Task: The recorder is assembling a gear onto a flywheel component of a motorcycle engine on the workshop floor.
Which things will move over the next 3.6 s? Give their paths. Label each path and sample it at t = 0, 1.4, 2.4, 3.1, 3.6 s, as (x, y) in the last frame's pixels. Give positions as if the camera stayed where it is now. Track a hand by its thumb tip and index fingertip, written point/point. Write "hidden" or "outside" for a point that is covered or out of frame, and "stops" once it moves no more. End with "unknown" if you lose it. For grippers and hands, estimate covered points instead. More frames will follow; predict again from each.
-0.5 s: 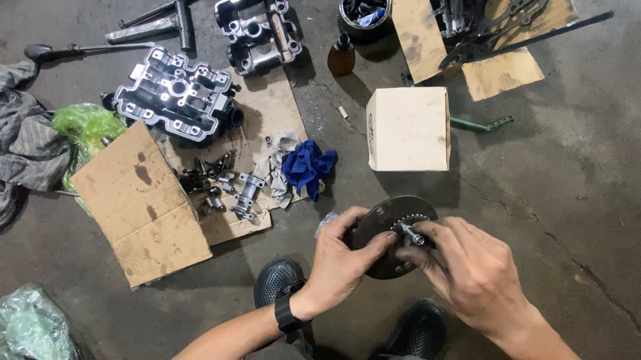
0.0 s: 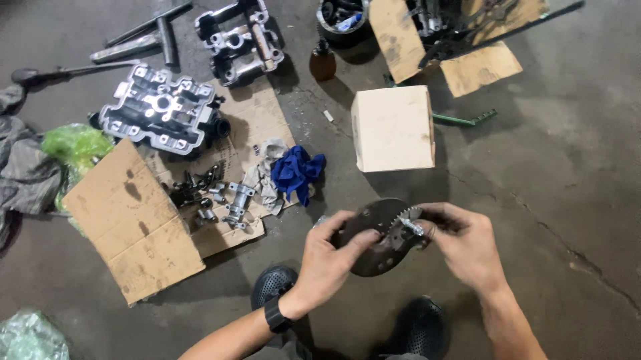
dark round flywheel disc: (376, 237) (354, 222) stops
silver toothed gear with bolt: (405, 227) (435, 242) (442, 245) (388, 202) hidden
left hand: (372, 235)/(373, 227) (411, 262)/(423, 236) (429, 263)/(441, 238) (391, 207)/(401, 212) (221, 250)/(216, 250)
right hand: (422, 223)/(420, 206) (464, 251)/(480, 228) (455, 260)/(445, 242) (442, 215)/(444, 207) (428, 223)/(429, 215)

